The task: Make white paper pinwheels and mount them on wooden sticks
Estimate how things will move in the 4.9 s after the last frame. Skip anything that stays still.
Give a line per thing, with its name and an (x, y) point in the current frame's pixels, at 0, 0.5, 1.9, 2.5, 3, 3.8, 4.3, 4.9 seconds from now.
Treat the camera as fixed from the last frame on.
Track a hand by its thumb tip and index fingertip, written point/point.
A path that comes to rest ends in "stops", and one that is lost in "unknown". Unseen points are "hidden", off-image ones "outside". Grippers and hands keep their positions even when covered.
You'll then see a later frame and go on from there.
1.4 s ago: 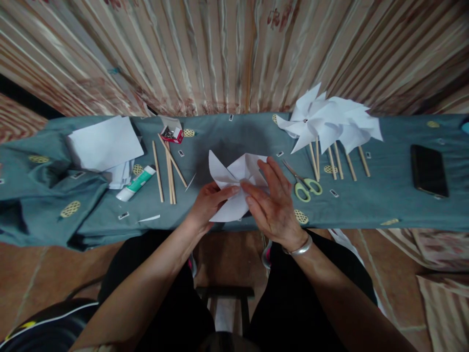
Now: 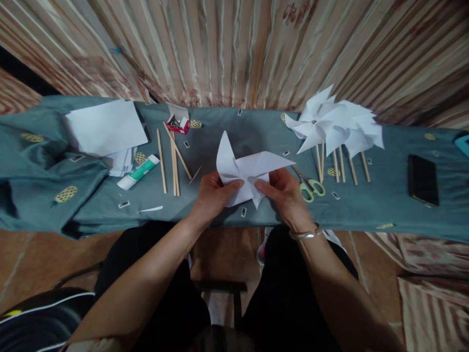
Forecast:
white paper pinwheel: (248, 178) (244, 178) (232, 173) (194, 156) (49, 126) (49, 134) (59, 133) (144, 139)
left hand: (247, 182)/(243, 176) (246, 182)/(243, 175) (230, 175)/(230, 171) (193, 160)/(196, 159) (54, 131)/(59, 128) (56, 137)/(53, 130) (66, 136)/(64, 131) (147, 140)/(142, 135)
right hand: (254, 182)/(257, 165) (245, 180)/(251, 170) (256, 165)/(251, 164) (217, 166)/(215, 165) (168, 118)/(170, 125) (173, 123)/(175, 123) (172, 120)/(173, 122) (240, 162)/(239, 166)

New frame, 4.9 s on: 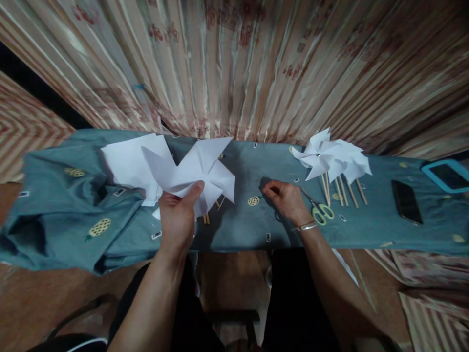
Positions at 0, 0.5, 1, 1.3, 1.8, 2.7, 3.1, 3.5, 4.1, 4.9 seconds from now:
white paper pinwheel: (200, 178) (237, 172) (242, 174) (241, 174) (262, 179) (266, 185) (269, 186) (269, 188) (272, 191) (274, 193)
metal thumbtack: (262, 189) (264, 196) (261, 195) (263, 194) (269, 191) (274, 189) (275, 191) (274, 193) (275, 198) (275, 200)
left hand: (205, 180)/(197, 174) (240, 174)/(234, 174) (247, 176)/(241, 173) (245, 178)/(241, 175) (264, 184)/(261, 184) (270, 189)/(269, 186) (271, 191)/(272, 189) (271, 192)/(269, 193) (275, 197)/(273, 199) (276, 200)/(275, 199)
right hand: (263, 190)/(262, 193) (277, 196)/(270, 192) (264, 195)/(260, 195) (268, 198)/(260, 197) (270, 192)/(272, 189) (276, 192)/(282, 188) (278, 195)/(283, 191) (277, 196)/(282, 193) (279, 201)/(277, 200) (280, 204)/(278, 204)

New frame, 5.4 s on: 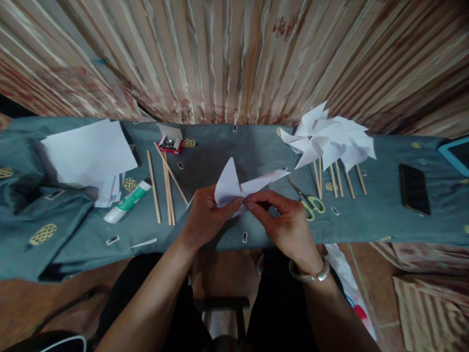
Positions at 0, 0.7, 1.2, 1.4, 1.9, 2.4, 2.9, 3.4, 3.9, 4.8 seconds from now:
white paper pinwheel: (241, 193) (241, 190) (238, 190) (238, 189) (248, 198) (251, 200) (250, 201) stops
metal thumbtack: (244, 200) (244, 199) (242, 194) (241, 193) (249, 201) (253, 203) (253, 204) hidden hidden hidden
left hand: (244, 200)/(243, 199) (245, 202)/(246, 194) (245, 197)/(240, 189) (242, 194)/(237, 186) (251, 204)/(247, 196) (255, 205)/(249, 200) (255, 205)/(250, 198) (254, 207)/(252, 199) stops
right hand: (249, 205)/(245, 205) (247, 201)/(247, 202) (255, 195)/(258, 195) (280, 179)/(286, 166) (252, 202)/(253, 191) (255, 204)/(257, 188) (254, 205)/(256, 188) (253, 206)/(256, 188) (254, 205)/(255, 191) (254, 205)/(255, 194)

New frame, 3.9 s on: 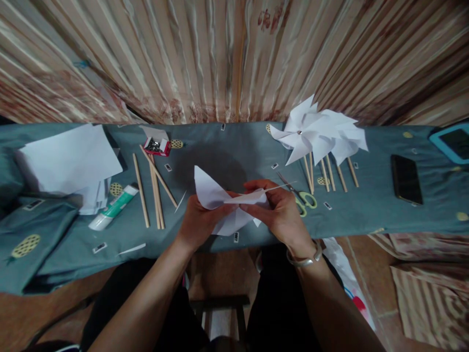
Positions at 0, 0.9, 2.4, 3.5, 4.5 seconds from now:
white paper pinwheel: (234, 204) (235, 204) (235, 200) (247, 198) (242, 199)
metal thumbtack: hidden hidden (236, 202) (249, 200) (245, 200)
wooden stick: (141, 190) (141, 190) (141, 190) (141, 190) (127, 185)
left hand: (238, 206)/(236, 199) (237, 208)/(237, 199) (240, 205)/(234, 197) (163, 180)/(159, 170) (132, 162)/(130, 154)
right hand: (240, 205)/(242, 190) (241, 205)/(242, 193) (238, 201)/(243, 195) (251, 200)/(255, 191) (246, 201)/(250, 193)

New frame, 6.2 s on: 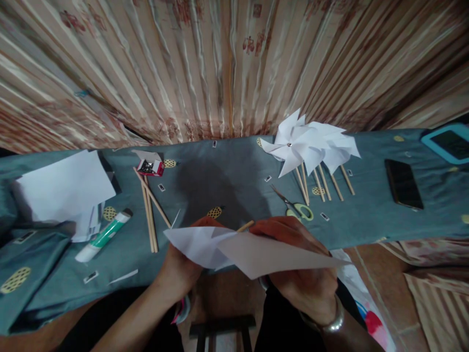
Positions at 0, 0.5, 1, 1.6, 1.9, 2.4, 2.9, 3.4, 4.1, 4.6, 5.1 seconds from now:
white paper pinwheel: (234, 247) (236, 247) (241, 256) (239, 259) (239, 259) (236, 258) (234, 255) (227, 235) (235, 224) (239, 198) (239, 190)
wooden stick: (236, 233) (235, 231) (230, 233) (224, 236) (223, 236) (221, 236) (220, 236) (226, 222) (208, 225) (196, 207) (207, 210)
right hand: (265, 247)/(252, 229) (264, 246)/(254, 230) (264, 254)/(254, 225) (258, 253)/(248, 231) (256, 257)/(246, 233) (257, 249)/(243, 234) unknown

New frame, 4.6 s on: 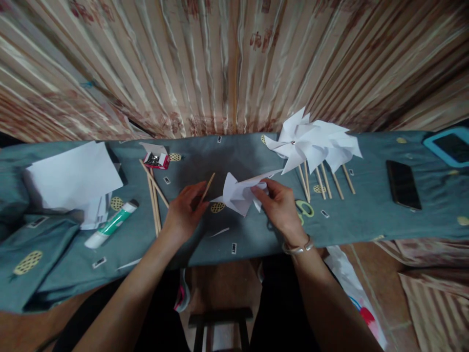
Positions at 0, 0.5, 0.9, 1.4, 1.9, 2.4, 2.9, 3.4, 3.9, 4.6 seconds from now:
white paper pinwheel: (243, 192) (243, 184) (245, 184) (249, 188) (246, 197) (245, 201) (244, 203) (243, 201) (242, 203) (241, 198)
wooden stick: (203, 198) (214, 200) (209, 216) (205, 234) (200, 243) hidden hidden hidden (223, 188) (224, 187)
left hand: (210, 201)/(209, 185) (236, 215)/(226, 180) (235, 206)/(234, 184) (243, 202)/(239, 191) (242, 205)/(239, 193) (243, 213)/(241, 198) (243, 211)/(241, 202) (243, 205)/(239, 198) (244, 207)/(241, 202) (243, 203)/(238, 196)
right hand: (252, 187)/(250, 189) (249, 182)/(249, 187) (250, 182)/(249, 187) (252, 187)/(250, 191) (251, 201)/(247, 193) (247, 207)/(247, 196) (247, 211)/(248, 201) (248, 207)/(252, 188) (245, 206)/(251, 192) (263, 202)/(262, 187)

